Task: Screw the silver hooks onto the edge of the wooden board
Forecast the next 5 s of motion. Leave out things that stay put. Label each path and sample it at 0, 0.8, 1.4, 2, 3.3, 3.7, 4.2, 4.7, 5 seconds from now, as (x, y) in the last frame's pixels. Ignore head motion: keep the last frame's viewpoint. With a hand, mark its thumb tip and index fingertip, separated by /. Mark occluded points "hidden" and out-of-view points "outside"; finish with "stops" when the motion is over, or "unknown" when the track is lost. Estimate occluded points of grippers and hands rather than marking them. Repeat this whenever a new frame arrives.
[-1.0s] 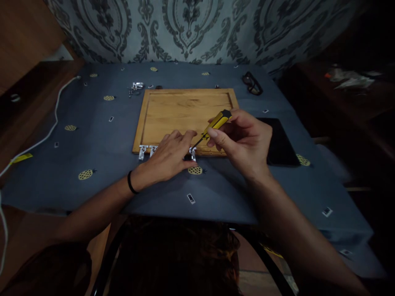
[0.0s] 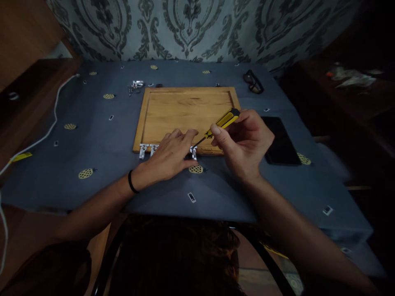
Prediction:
yellow and black screwdriver: (218, 126) (221, 124) (215, 126) (230, 122) (218, 120) (220, 123) (219, 124) (234, 122) (227, 126)
right hand: (206, 128)/(225, 129) (208, 125)/(226, 128) (202, 131)/(211, 123) (216, 121)/(238, 129) (202, 123)/(211, 123) (202, 126)/(214, 127) (207, 129)/(212, 130) (222, 120)/(234, 127) (213, 125)/(228, 131)

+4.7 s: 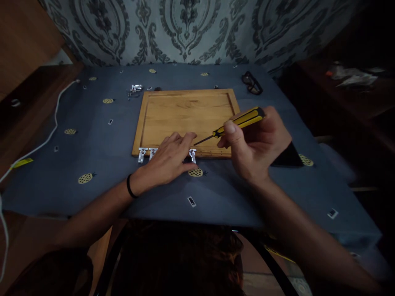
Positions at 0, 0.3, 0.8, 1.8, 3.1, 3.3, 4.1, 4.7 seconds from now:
yellow and black screwdriver: (231, 126) (224, 129) (219, 131) (217, 133) (225, 128) (221, 130) (215, 131) (240, 119)
right hand: (218, 124)/(231, 131) (209, 129)/(225, 134) (204, 131)/(220, 134) (197, 138)/(217, 139) (205, 131)/(226, 134) (203, 133)/(221, 136) (201, 137)/(209, 138) (228, 114)/(233, 126)

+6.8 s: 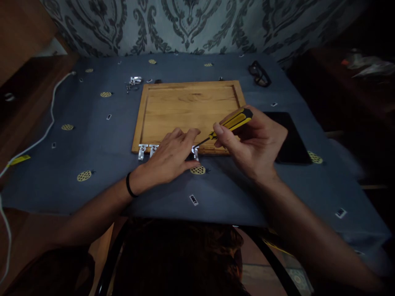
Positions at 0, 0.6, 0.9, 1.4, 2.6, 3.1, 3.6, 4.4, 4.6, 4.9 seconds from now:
yellow and black screwdriver: (225, 127) (220, 125) (221, 126) (221, 127) (224, 126) (223, 130) (239, 124) (226, 127) (225, 127) (221, 125)
right hand: (207, 129)/(222, 137) (202, 132)/(205, 122) (200, 133)/(212, 133) (199, 132)/(214, 135) (215, 125)/(214, 128) (200, 134)/(215, 136) (228, 117)/(228, 126) (208, 128)/(217, 131) (209, 130)/(214, 127) (206, 133)/(208, 127)

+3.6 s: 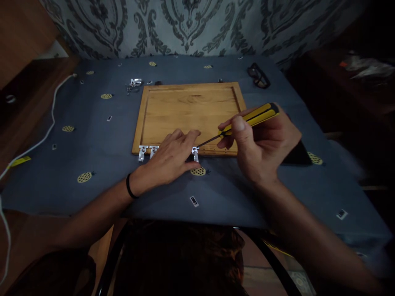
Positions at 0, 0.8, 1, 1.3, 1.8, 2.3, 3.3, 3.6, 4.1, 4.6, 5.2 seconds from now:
yellow and black screwdriver: (238, 125) (225, 129) (224, 128) (220, 127) (221, 130) (239, 122) (222, 130) (222, 133) (230, 129) (225, 130) (223, 130)
right hand: (227, 119)/(227, 127) (207, 130)/(216, 133) (208, 131)/(214, 129) (206, 135)/(207, 129) (200, 136)/(215, 138) (232, 119)/(229, 116) (204, 135)/(214, 135) (201, 138)/(217, 140) (215, 129)/(223, 133) (207, 134)/(219, 134) (204, 135)/(218, 137)

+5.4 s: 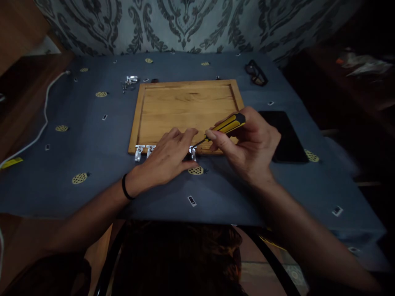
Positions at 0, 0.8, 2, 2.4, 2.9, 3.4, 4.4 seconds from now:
yellow and black screwdriver: (221, 130) (222, 130) (223, 126) (239, 118) (229, 123) (223, 125) (221, 130)
right hand: (201, 133)/(218, 137) (205, 133)/(214, 134) (214, 128)/(212, 114) (234, 118)/(231, 100) (221, 122)/(217, 109) (213, 126)/(210, 115) (199, 134)/(217, 137)

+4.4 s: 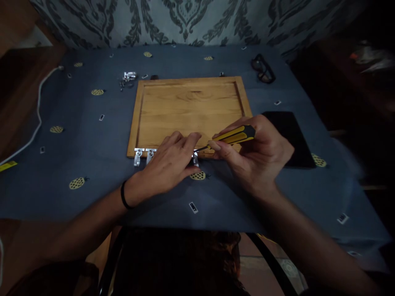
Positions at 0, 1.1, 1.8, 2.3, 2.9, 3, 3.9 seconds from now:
yellow and black screwdriver: (227, 139) (226, 138) (244, 129) (231, 135) (227, 134) (226, 134) (233, 133)
right hand: (203, 142)/(222, 145) (210, 140)/(210, 132) (235, 128)/(232, 115) (221, 134)/(218, 123) (214, 136)/(211, 125) (213, 135)/(210, 125) (221, 132)/(218, 123)

